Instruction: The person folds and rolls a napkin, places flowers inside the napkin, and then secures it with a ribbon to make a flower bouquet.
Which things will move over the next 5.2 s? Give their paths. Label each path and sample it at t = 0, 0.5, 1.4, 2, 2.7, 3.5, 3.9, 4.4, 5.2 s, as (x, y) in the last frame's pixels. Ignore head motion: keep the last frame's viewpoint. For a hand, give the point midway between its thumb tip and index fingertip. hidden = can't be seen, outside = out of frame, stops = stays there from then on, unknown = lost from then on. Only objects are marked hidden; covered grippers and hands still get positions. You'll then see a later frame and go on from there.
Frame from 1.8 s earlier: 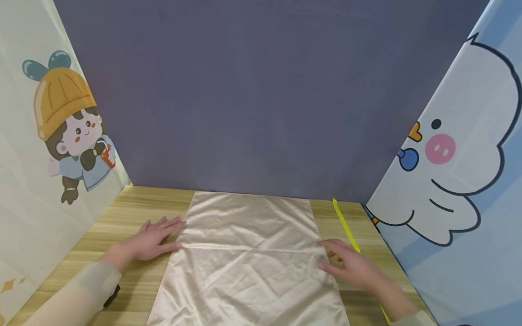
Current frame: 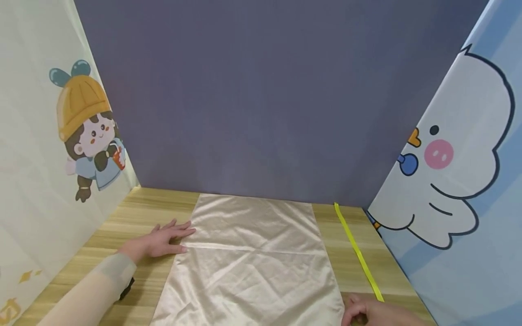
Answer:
beige satin napkin: (252, 257) (251, 258) (251, 257) (251, 257) (249, 255) (247, 255) (247, 255) (245, 254) (239, 251)
right hand: outside outside outside (333, 290) (315, 261) (310, 255) (305, 252) (298, 236) (270, 212)

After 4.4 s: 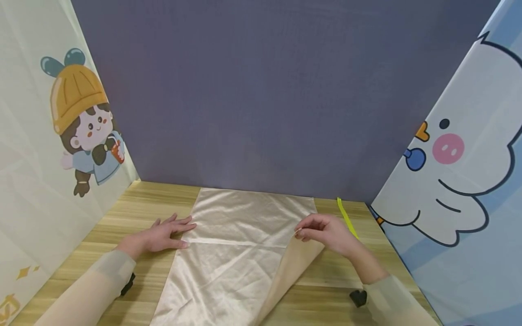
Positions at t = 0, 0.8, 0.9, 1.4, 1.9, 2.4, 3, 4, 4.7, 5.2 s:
beige satin napkin: (246, 250) (241, 247) (241, 246) (237, 244) (232, 241) (229, 239) (225, 237) (222, 235) stops
right hand: (301, 233) (273, 209) (269, 207) (252, 202) (239, 189) (232, 181) (227, 177) (223, 168) (217, 178) (215, 187)

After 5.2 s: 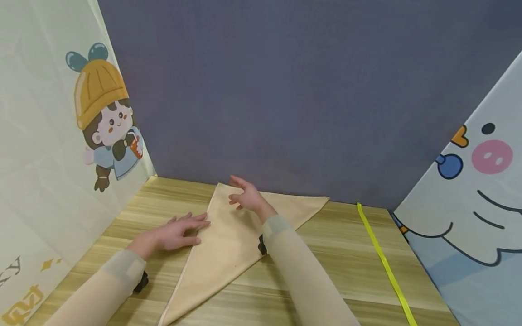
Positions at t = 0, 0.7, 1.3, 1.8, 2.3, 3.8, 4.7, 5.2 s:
right hand: (231, 187) (272, 207) (294, 219) (273, 226) (243, 283) (248, 251) (286, 235) (309, 215)

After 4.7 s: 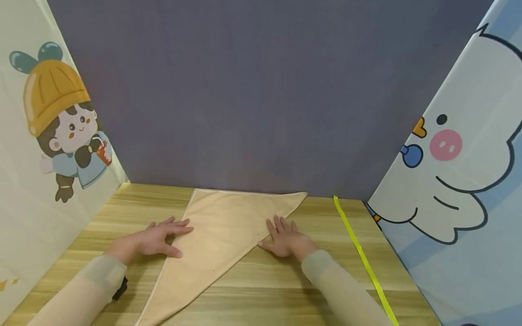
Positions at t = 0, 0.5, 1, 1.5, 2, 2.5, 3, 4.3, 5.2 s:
left hand: (187, 245) (188, 244) (187, 243) (187, 243) (197, 243) stops
right hand: (265, 232) (286, 211) (287, 211) (289, 208) (297, 209) (298, 209) (266, 227) (233, 262) (220, 274)

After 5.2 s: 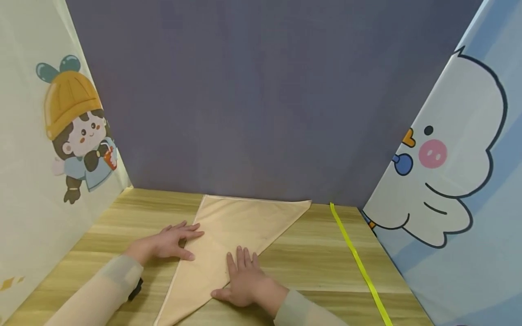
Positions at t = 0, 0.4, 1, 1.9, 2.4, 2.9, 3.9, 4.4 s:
left hand: (199, 248) (199, 247) (199, 244) (167, 308) outside outside (178, 295) (181, 298)

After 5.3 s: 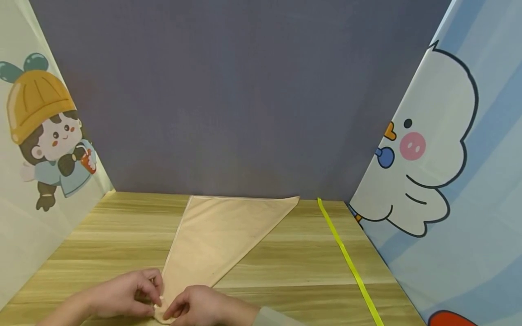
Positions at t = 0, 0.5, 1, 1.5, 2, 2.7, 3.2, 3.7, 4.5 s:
left hand: (155, 315) (159, 309) (163, 301) (164, 303) (161, 306) (168, 298) (172, 292) (169, 299) (173, 288)
right hand: outside outside (169, 323) (170, 324) outside (179, 313) unknown

